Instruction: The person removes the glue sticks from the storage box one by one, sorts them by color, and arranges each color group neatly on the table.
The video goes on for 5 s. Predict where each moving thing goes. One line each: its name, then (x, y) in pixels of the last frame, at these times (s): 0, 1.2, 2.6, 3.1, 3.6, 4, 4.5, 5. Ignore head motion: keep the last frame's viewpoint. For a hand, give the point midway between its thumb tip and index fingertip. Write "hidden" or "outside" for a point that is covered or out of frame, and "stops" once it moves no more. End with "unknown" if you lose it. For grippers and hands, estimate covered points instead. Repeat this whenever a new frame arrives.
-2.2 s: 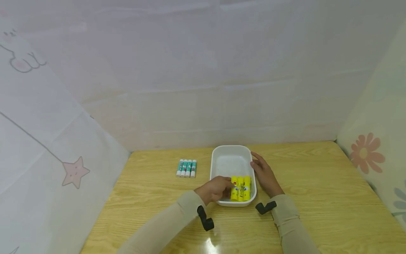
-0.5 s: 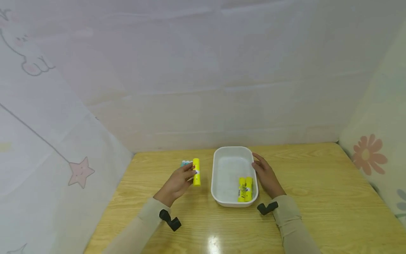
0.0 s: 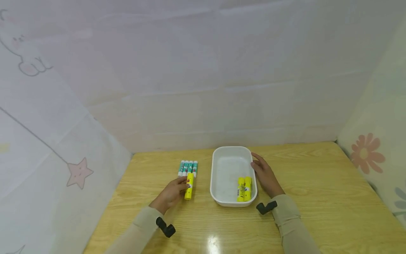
yellow glue stick: (189, 186) (190, 192) (192, 192) (195, 191) (190, 191) stops

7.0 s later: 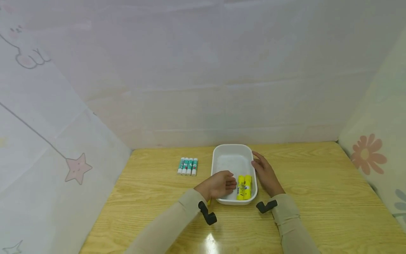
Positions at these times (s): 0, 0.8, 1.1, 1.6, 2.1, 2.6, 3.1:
yellow glue stick: (240, 188) (241, 187) (242, 186) (243, 188) (245, 188) (245, 187) (238, 175)
left hand: (230, 178) (235, 176) (237, 178) (238, 180) (240, 185) (240, 184) (232, 172)

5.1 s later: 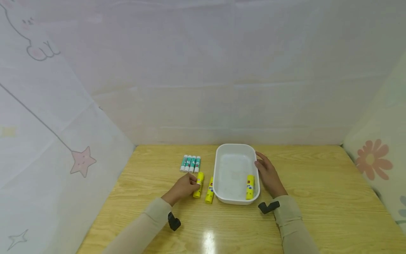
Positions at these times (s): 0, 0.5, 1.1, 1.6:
left hand: (193, 184) (193, 185) (193, 185) (191, 168)

